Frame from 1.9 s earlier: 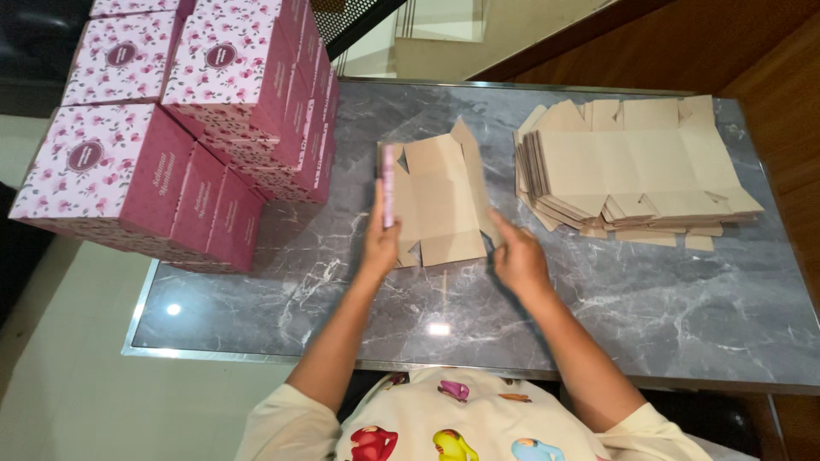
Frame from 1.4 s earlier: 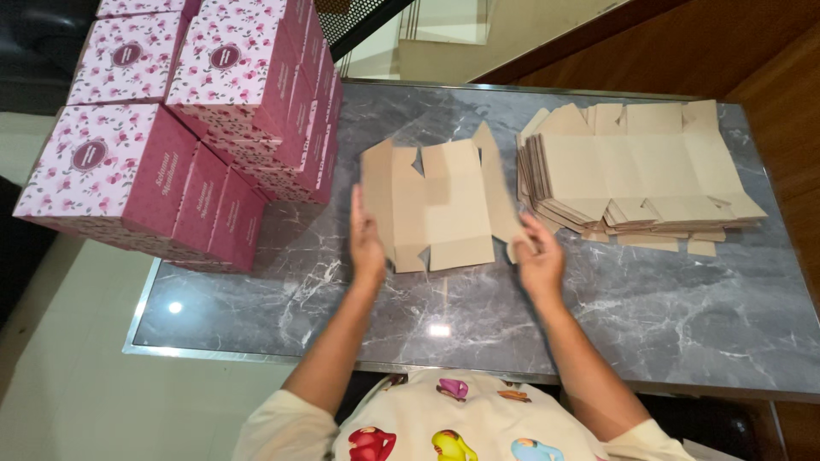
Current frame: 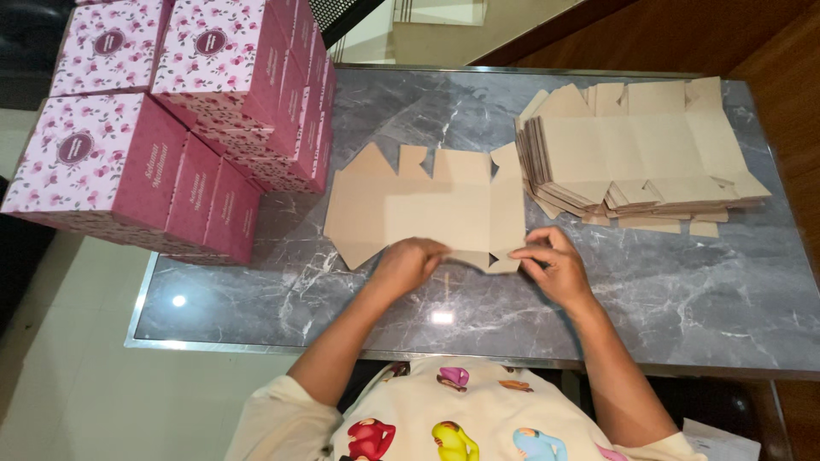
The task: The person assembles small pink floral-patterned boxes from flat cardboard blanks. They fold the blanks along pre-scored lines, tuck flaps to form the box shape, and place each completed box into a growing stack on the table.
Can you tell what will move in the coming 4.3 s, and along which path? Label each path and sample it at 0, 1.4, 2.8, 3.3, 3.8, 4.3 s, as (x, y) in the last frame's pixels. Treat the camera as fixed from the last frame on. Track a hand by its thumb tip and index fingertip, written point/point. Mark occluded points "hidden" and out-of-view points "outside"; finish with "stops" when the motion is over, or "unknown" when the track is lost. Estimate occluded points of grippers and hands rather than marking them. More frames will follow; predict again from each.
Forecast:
pink floral cardboard box: (433, 213) (426, 237) (446, 176) (482, 197) (476, 198) (471, 178)
left hand: (441, 258)/(448, 250) (436, 290)/(443, 274) (489, 232)/(490, 233) (457, 224)/(454, 218) (460, 222)/(454, 206) (467, 235)/(472, 206)
right hand: (522, 263)/(514, 252) (501, 215)/(504, 189) (470, 252)/(502, 207) (529, 204)/(544, 174) (504, 204)/(516, 196) (490, 220)/(495, 211)

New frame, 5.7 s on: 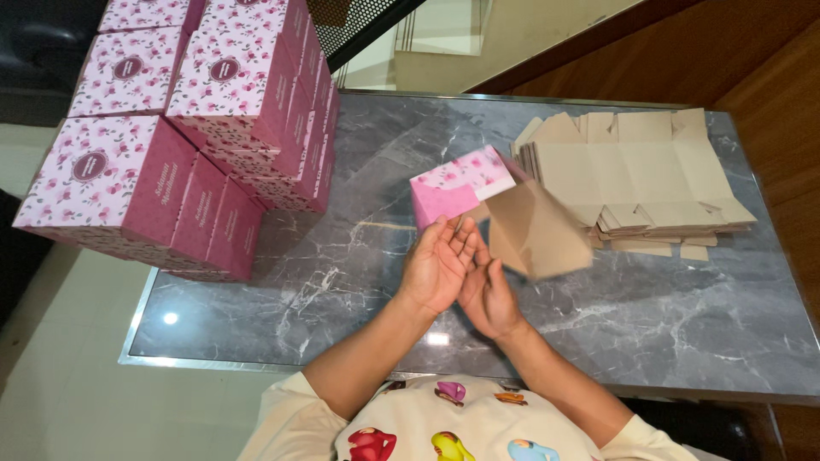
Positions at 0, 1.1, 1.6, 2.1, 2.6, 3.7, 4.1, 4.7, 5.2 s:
pink floral cardboard box: (484, 202) (470, 193) (469, 199) (478, 211) (449, 248) (452, 260) (452, 258) (463, 255) (464, 255)
left hand: (440, 219)/(453, 213) (451, 229)/(452, 228) (454, 230)/(457, 228) (471, 264)/(482, 256) (407, 270)/(372, 209) (418, 260)/(412, 237) (416, 257)/(409, 233) (420, 256)/(413, 231) (424, 257)/(421, 237)
right hand: (505, 254)/(470, 226) (508, 230)/(510, 232) (495, 232)/(499, 235) (493, 216)/(498, 214) (484, 284)/(471, 273) (481, 275)/(503, 240) (479, 270)/(503, 235) (488, 263)/(505, 231) (493, 263)/(506, 235)

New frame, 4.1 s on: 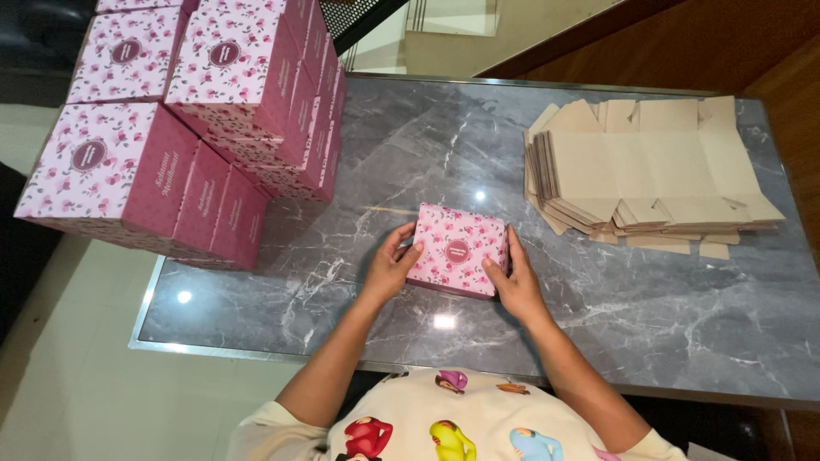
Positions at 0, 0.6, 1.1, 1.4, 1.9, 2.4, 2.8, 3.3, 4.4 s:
pink floral cardboard box: (459, 250) (470, 246) (471, 247) (492, 244) (450, 243) (437, 230) stops
left hand: (422, 247)/(416, 223) (425, 247)/(419, 221) (429, 247)/(427, 227) (459, 283)/(455, 242) (432, 273)/(408, 205) (407, 259)/(395, 196) (399, 231)/(392, 193) (409, 246)/(393, 191) (413, 245)/(394, 195)
right hand: (486, 262)/(512, 227) (495, 256)/(515, 223) (500, 256)/(515, 227) (530, 254)/(540, 231) (484, 281)/(518, 269) (476, 261)/(496, 232) (476, 252)/(485, 226) (477, 252)/(479, 223) (479, 249)/(477, 223)

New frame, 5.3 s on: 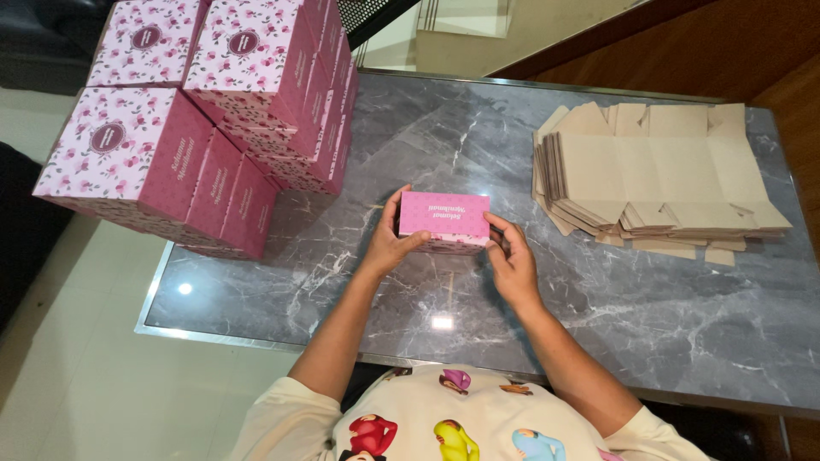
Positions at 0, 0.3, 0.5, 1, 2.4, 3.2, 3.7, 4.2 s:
pink floral cardboard box: (445, 222) (442, 221) (443, 221) (441, 244) (299, 231) (289, 206) (298, 212) (272, 215)
left hand: (430, 235)/(407, 187) (430, 236)/(405, 190) (429, 237)/(405, 191) (418, 228)/(407, 204) (334, 263)/(262, 247) (326, 248)/(300, 220) (352, 208)/(353, 190) (351, 213)/(345, 190)
right hand: (488, 242)/(486, 215) (487, 241)/(486, 215) (487, 238)/(486, 215) (481, 245)/(482, 207) (406, 251)/(395, 233) (436, 249)/(425, 241) (464, 234)/(454, 225) (374, 74)/(363, 78)

